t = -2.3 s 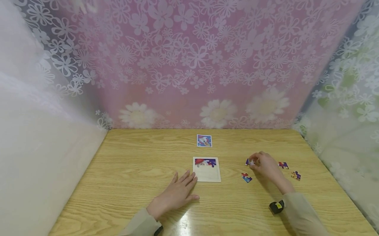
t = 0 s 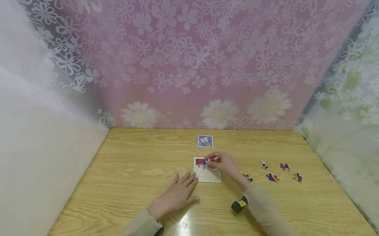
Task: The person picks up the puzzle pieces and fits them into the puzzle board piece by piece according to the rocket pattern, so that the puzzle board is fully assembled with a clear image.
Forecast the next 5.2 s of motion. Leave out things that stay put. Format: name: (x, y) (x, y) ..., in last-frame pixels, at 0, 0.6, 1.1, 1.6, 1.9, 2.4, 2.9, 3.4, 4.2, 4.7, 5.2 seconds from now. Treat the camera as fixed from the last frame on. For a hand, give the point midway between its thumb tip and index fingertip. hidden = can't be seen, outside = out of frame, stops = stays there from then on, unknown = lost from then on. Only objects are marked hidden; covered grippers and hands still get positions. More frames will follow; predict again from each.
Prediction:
purple and white puzzle piece: (207, 163) (199, 167) stops
right hand: (210, 161) (203, 166) (203, 167) (203, 167) (203, 169) (202, 169) (203, 168) (202, 169) (206, 165) stops

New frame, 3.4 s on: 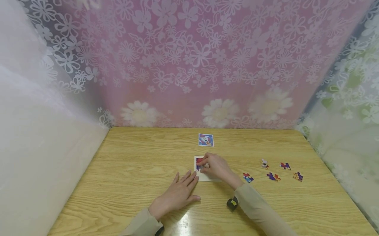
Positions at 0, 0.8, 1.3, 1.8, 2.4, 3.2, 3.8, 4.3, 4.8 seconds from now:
white puzzle piece with black spot: (265, 163) (265, 163) (265, 163) (265, 163) (265, 163) (265, 163) (265, 163) (263, 163) (252, 158)
right hand: (202, 168) (206, 164) (206, 165) (205, 163) (221, 156) (266, 154) (266, 162) (266, 158) (256, 152)

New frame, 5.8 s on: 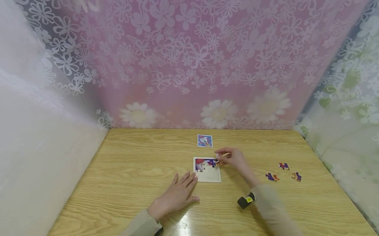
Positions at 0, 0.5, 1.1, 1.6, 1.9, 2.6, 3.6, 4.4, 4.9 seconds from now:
white puzzle piece with black spot: (219, 159) (207, 168) stops
right hand: (220, 155) (210, 163) (209, 164) (208, 165) (208, 165) (221, 153) (274, 152) (289, 165) (289, 163)

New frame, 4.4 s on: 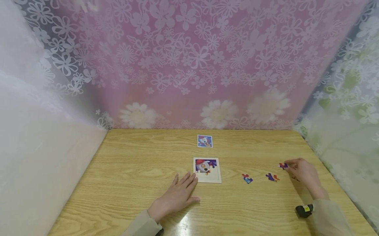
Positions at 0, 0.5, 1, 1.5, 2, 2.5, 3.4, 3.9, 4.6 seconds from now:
red and purple puzzle piece: (284, 166) (283, 166) (279, 159) (270, 155) (253, 152) (232, 156) (215, 167) stops
right hand: (289, 165) (289, 164) (286, 158) (278, 152) (260, 148) (239, 152) (220, 164) stops

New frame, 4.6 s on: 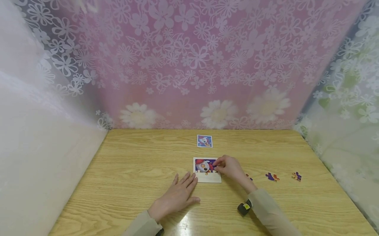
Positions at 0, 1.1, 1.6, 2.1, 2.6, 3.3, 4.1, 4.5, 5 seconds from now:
blue and red puzzle piece: (249, 178) (249, 178) (246, 177) (247, 179) (247, 179) (246, 174) (227, 163) (212, 163) (200, 172)
right hand: (218, 166) (242, 164) (249, 175) (248, 179) (247, 179) (248, 171) (229, 159) (215, 159) (204, 167)

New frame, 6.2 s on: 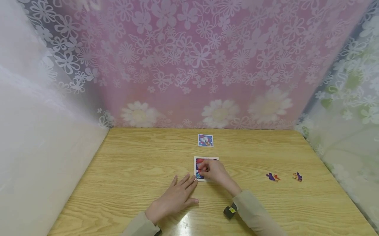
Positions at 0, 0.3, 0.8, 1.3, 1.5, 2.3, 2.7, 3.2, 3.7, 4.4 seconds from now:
purple and orange puzzle piece: (273, 177) (273, 177) (273, 177) (273, 177) (273, 177) (273, 177) (273, 177) (272, 177) (272, 176) (268, 171)
right hand: (203, 171) (203, 172) (202, 171) (203, 172) (203, 169) (233, 158) (264, 163) (277, 177) (277, 177) (273, 169)

